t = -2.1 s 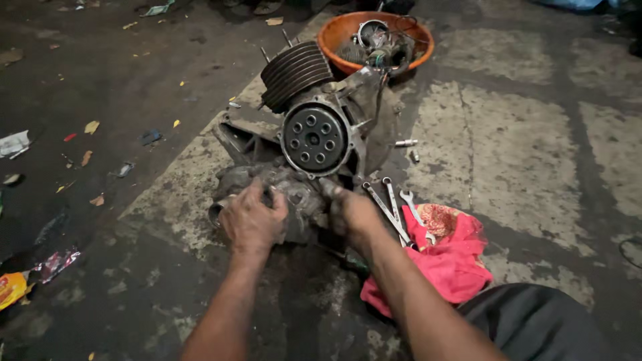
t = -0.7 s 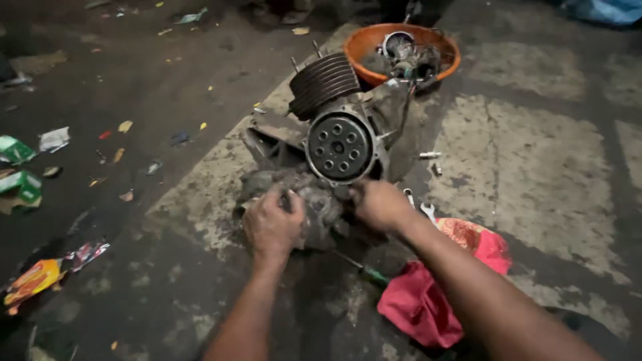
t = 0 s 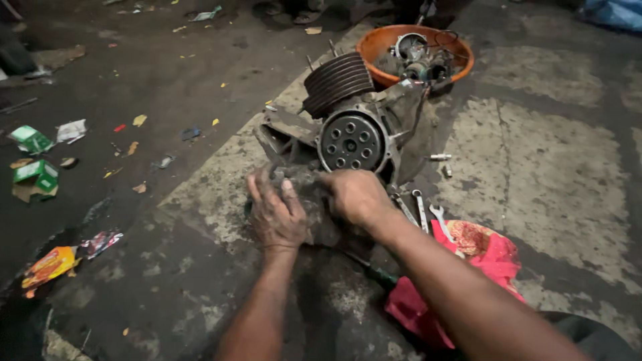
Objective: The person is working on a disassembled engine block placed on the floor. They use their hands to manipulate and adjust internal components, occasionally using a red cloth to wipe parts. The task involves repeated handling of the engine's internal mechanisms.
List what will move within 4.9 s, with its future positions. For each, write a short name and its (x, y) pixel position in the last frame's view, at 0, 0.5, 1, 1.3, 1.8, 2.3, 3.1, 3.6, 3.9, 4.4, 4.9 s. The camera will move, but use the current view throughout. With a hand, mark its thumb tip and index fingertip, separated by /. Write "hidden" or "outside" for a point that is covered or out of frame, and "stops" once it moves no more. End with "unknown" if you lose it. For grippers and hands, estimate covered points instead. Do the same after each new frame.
red cloth with gold pattern: (466, 273) (466, 273) (466, 273) (466, 273) (466, 273) (466, 273) (466, 273) (478, 286) (437, 216) (453, 214) (462, 184)
greasy engine block: (343, 155) (339, 157) (340, 157) (342, 158) (349, 157) (341, 159) (340, 155) (343, 168) (348, 159) stops
small metal scraping tool: hidden hidden hidden hidden hidden hidden (313, 250) (376, 206) (409, 182) (460, 145) hidden
left hand: (286, 180)/(268, 163) (276, 181)/(258, 163) (274, 182)/(255, 165) (276, 182)/(254, 165) (280, 181)/(263, 167) (278, 179)/(266, 174) (279, 187)/(267, 177) (349, 198)/(325, 165) (334, 196)/(314, 183) (321, 196)/(307, 194) (319, 197)/(309, 193)
right hand: (332, 198)/(318, 175) (306, 177)/(292, 156) (302, 195)/(301, 188) (308, 186)/(310, 182) (336, 223)/(325, 209) (327, 247)/(328, 242) (335, 274)/(322, 249) (436, 303)/(431, 295) (423, 143)/(424, 143) (462, 147)/(466, 143) (421, 158)/(420, 142)

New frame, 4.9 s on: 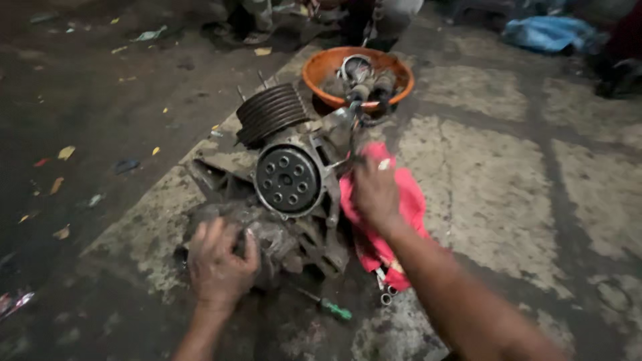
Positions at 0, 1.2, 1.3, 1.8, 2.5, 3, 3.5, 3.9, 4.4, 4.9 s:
red cloth with gold pattern: (393, 211) (379, 263) (386, 258) stops
small metal scraping tool: hidden hidden (393, 198) hidden hidden hidden hidden hidden (371, 183) (336, 253)
right hand: (360, 180)/(358, 165) (378, 230)/(385, 226) (395, 206)/(399, 205) (372, 189)/(379, 194) (390, 193)/(386, 187) (392, 187)/(380, 178) (392, 183)/(388, 180) (381, 196)/(377, 188) (378, 196)/(375, 185) (348, 255)/(346, 248)

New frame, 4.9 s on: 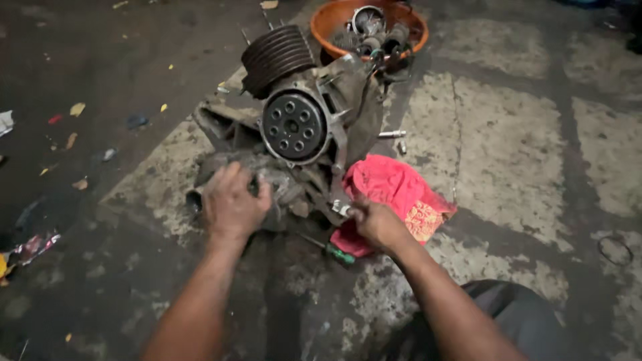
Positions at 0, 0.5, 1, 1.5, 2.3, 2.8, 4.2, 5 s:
small metal scraping tool: (342, 209) (340, 212) (337, 216) (347, 222) hidden hidden hidden hidden
right hand: (354, 210)/(352, 204) (341, 222)/(348, 218) (337, 222)/(344, 210) (342, 239)/(340, 229) (338, 204)/(344, 193) (334, 205)/(339, 193) (328, 198)/(332, 195) (326, 192)/(331, 191)

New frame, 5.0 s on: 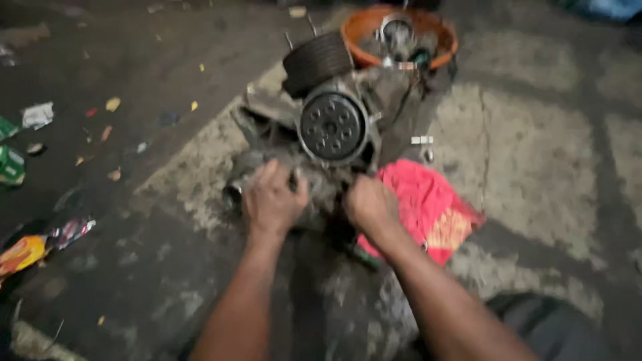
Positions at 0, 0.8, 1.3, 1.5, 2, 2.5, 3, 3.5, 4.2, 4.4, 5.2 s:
left hand: (298, 174)/(284, 170) (299, 175)/(286, 175) (298, 175)/(286, 178) (301, 176)/(287, 175) (300, 176)/(288, 180) (300, 178)/(288, 178) (301, 178)/(287, 174) (300, 178)/(286, 182) (300, 180)/(286, 180) (301, 178)/(287, 173) (275, 165)/(270, 168)
right hand: (353, 191)/(357, 191) (348, 175)/(348, 170) (351, 185)/(353, 182) (363, 187)/(350, 170) (357, 169)/(339, 159) (365, 176)/(340, 156) (363, 178)/(340, 157) (370, 184)/(341, 175) (352, 173)/(345, 168) (356, 201)/(359, 198) (337, 175)/(332, 158)

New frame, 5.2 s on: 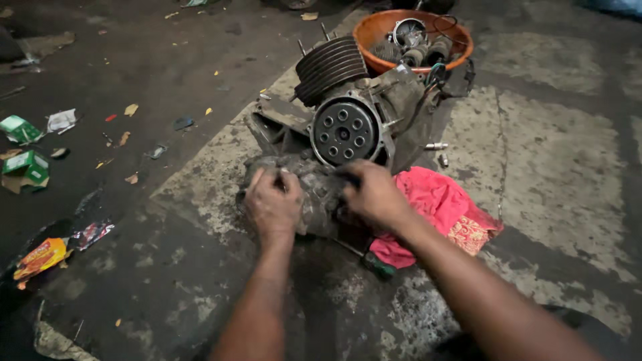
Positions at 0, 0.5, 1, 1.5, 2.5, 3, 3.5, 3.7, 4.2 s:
small metal scraping tool: (341, 175) (317, 172) (327, 161) (333, 195) (329, 157) hidden hidden hidden hidden
left hand: (286, 174)/(281, 177) (284, 172)/(273, 171) (276, 169)/(273, 166) (280, 169)/(270, 166) (284, 174)/(281, 175) (270, 171)/(276, 182) (262, 174)/(275, 177) (261, 172)/(271, 178) (260, 174)/(260, 177)
right hand: (348, 184)/(343, 167) (327, 179)/(329, 170) (335, 168)/(332, 155) (331, 194)/(332, 188) (341, 179)/(325, 169) (330, 196)/(311, 189) (356, 150)/(352, 136) (328, 233)/(330, 223) (311, 225)/(316, 218)

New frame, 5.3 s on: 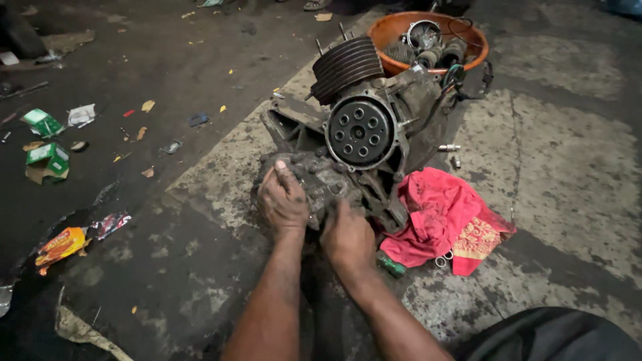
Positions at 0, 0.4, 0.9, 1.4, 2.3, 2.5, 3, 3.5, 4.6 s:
right hand: (332, 212)/(336, 202) (330, 210)/(335, 204) (337, 224)/(339, 225) (326, 252)/(328, 239) (336, 251)/(338, 246) (321, 249)/(326, 247) (332, 267)/(332, 264) (360, 238)/(366, 227) (335, 232)/(339, 236)

